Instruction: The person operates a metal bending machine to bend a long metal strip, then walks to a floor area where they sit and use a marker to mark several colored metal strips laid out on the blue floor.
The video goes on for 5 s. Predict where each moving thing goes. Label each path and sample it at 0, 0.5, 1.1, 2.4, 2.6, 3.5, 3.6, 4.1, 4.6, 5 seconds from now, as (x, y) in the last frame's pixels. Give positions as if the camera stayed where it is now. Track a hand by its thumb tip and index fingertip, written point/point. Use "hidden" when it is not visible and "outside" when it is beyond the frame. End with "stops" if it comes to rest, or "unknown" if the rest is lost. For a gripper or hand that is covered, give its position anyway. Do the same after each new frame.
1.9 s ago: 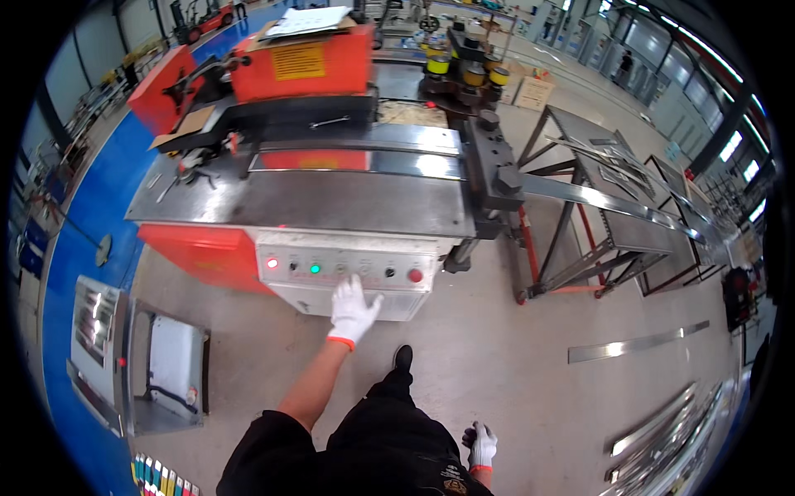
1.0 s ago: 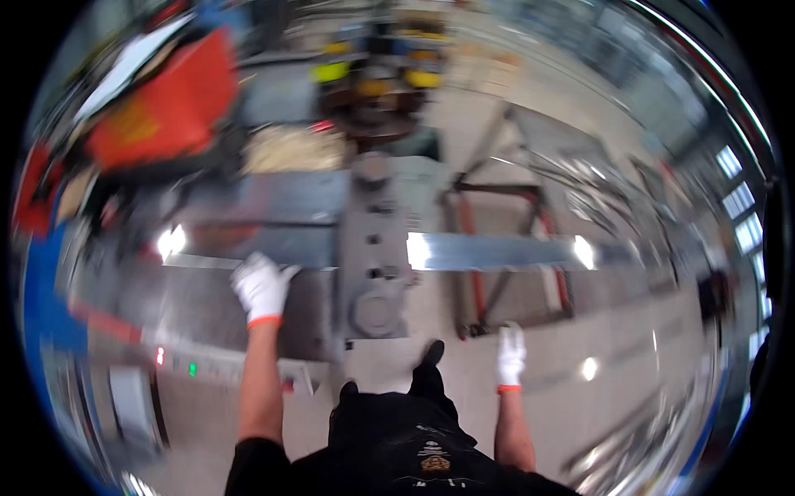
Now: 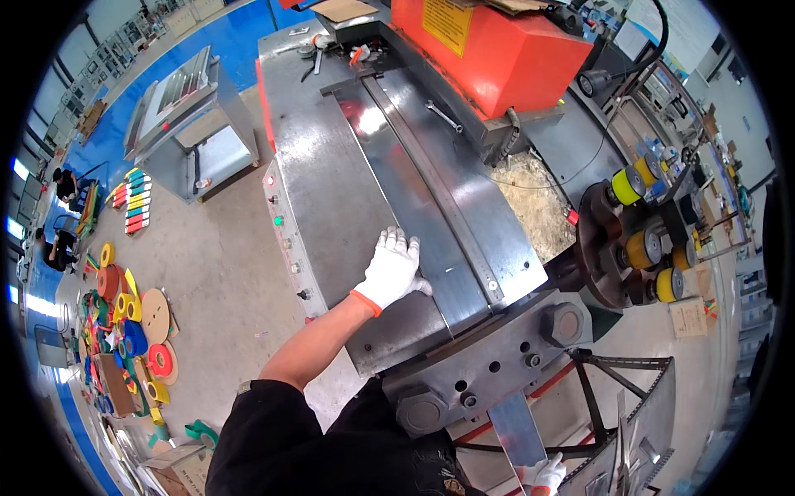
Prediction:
short wide shiny metal strip: (407, 198) (401, 205) (408, 192) (398, 187) (400, 185) (395, 191) (394, 190) (394, 194) (399, 173) (399, 173)
long shiny metal strip: (528, 465) (542, 495) (529, 454) (532, 476) (529, 477) (532, 484) (532, 484) (529, 478) (534, 477) (546, 495)
left hand: (426, 291)/(410, 236) (422, 288)/(408, 233) (425, 285)/(406, 233) (421, 281)/(398, 236) (421, 281)/(399, 236) (417, 271)/(404, 246) (415, 270)/(401, 243) (419, 271)/(407, 252) (490, 278)/(488, 245) (519, 290)/(518, 263)
right hand: (561, 450)/(547, 465) (541, 451)/(548, 450) (552, 430)/(542, 445) (541, 418)/(532, 433) (540, 418)/(532, 432) (543, 417)/(534, 430) (544, 417)/(533, 431) (544, 415)/(535, 430) (535, 430)/(544, 431) (479, 445)/(494, 447)

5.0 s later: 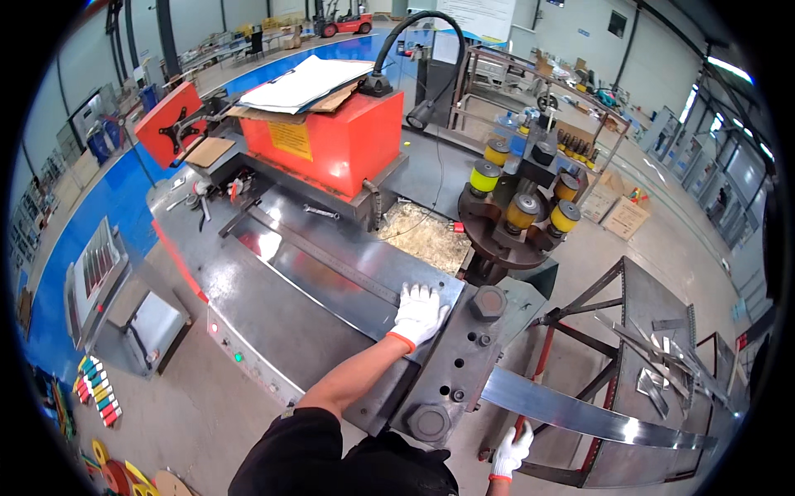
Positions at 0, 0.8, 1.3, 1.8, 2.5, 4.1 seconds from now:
short wide shiny metal strip: (304, 273) (304, 273) (304, 273) (304, 273) (309, 276) (306, 330)
left hand: (446, 306)/(433, 288) (430, 307)/(421, 278) (417, 316)/(408, 286) (415, 311)/(410, 284) (394, 335)/(393, 313) (242, 298)/(237, 279)
right hand: (513, 432)/(525, 425) (437, 487)/(435, 490) (444, 488)/(442, 492) (446, 486)/(443, 489) outside (327, 452)/(336, 447)

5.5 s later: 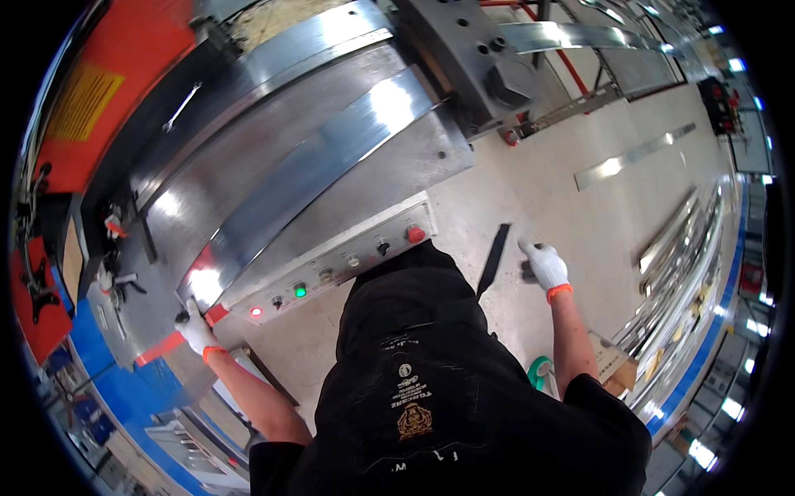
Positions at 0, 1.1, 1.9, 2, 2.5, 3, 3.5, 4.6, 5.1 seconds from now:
left hand: (187, 298)/(186, 308) (300, 335)/(297, 334) (317, 327)/(315, 327) (322, 325)/(320, 325) (421, 309)/(422, 269) (479, 337)/(479, 321) (532, 316)/(530, 304) (425, 336)/(421, 323) (427, 372)/(420, 359)
right hand: (524, 242)/(526, 248) (505, 317)/(498, 312) (481, 349)/(486, 327) (480, 346)/(486, 326) (495, 335)/(474, 317) (489, 330)/(496, 323) (532, 315)/(524, 301) (401, 363)/(388, 347) (444, 365)/(434, 347)

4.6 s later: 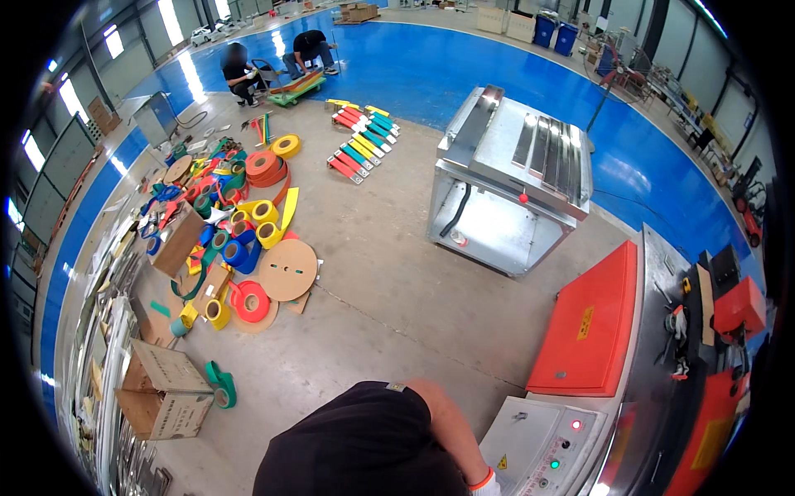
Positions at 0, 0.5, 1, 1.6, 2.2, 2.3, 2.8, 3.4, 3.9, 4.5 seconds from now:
short wide shiny metal strip: (614, 466) (614, 466) (614, 466) (600, 482) (573, 491) (563, 485) (517, 381) (445, 240) (442, 185) (461, 152)
left hand: outside outside (534, 484)/(551, 478) (598, 418)/(618, 416) (564, 444)/(587, 451) (554, 434)/(580, 439) (459, 337)/(496, 324) (355, 290)/(353, 253) (402, 248)/(381, 217) (445, 178)/(425, 155)
right hand: (476, 494)/(487, 491) outside outside (571, 491)/(563, 481) outside/(559, 494) outside/(564, 494) (583, 409)/(571, 402) (487, 207)/(478, 208) (459, 171)/(458, 174) (472, 132)/(477, 136)

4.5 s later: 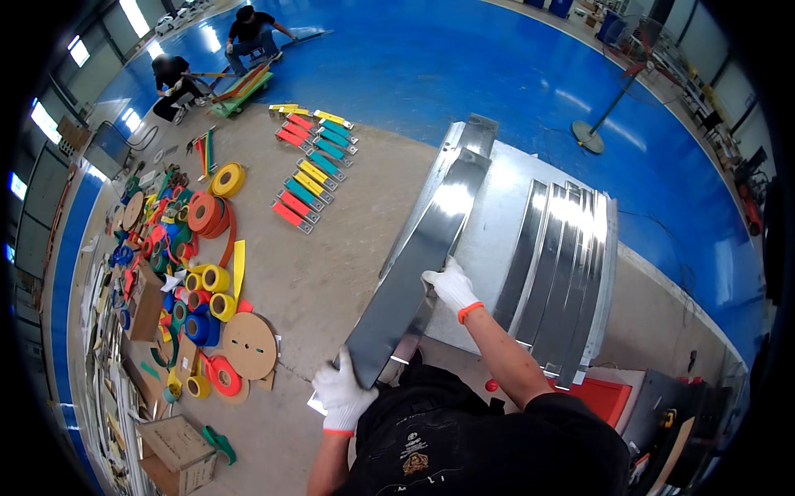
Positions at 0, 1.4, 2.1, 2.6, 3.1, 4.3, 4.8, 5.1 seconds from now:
short wide shiny metal strip: (416, 267) (437, 240) (453, 219) stops
left hand: (373, 385)/(342, 348) (404, 343)/(391, 311) (90, 292)/(86, 287) (108, 176)/(110, 180) (117, 133)/(110, 139) (118, 206)/(119, 196) (164, 312)/(166, 296) (229, 402)/(242, 392)
right hand: (426, 272)/(438, 261) (412, 291)/(442, 260) (298, 287)/(313, 280) (322, 255)/(336, 258) (295, 234)/(305, 234) (244, 358)/(246, 359) (251, 355)/(253, 360) (270, 364)/(275, 366)

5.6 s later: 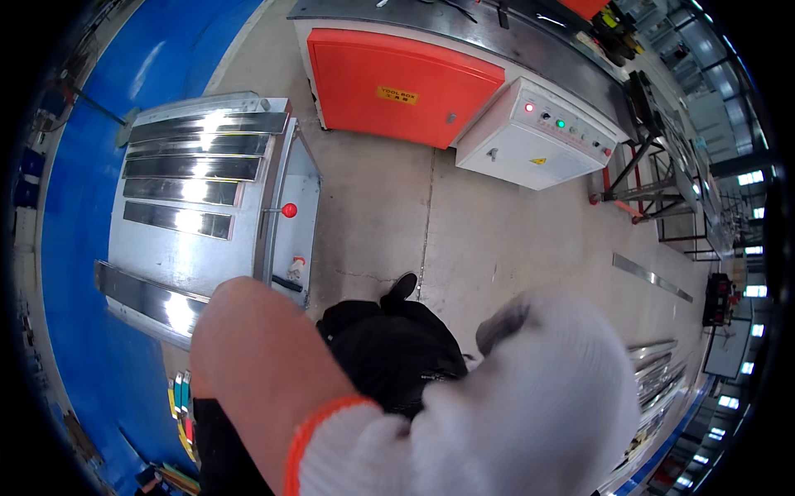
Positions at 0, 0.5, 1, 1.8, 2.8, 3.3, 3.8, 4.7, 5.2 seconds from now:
white marker pen: hidden outside outside (507, 44) (512, 50) (511, 54) (499, 47) stops
small metal plate with holes: hidden outside outside outside (376, 1) stops
left hand: (527, 388)/(501, 355) (410, 48)/(387, 37) (388, 12)/(380, 12) (377, 8)/outside (376, 12)/(364, 8) (379, 6)/(370, 8) (374, 15)/(359, 7) stops
right hand: (458, 354)/(467, 351) (514, 254)/(510, 257) (518, 136)/(514, 139) (507, 65)/(495, 70) (508, 72)/(505, 76) (502, 77)/(496, 80) (478, 72)/(473, 74) (471, 66)/(465, 71) (472, 66)/(466, 71)

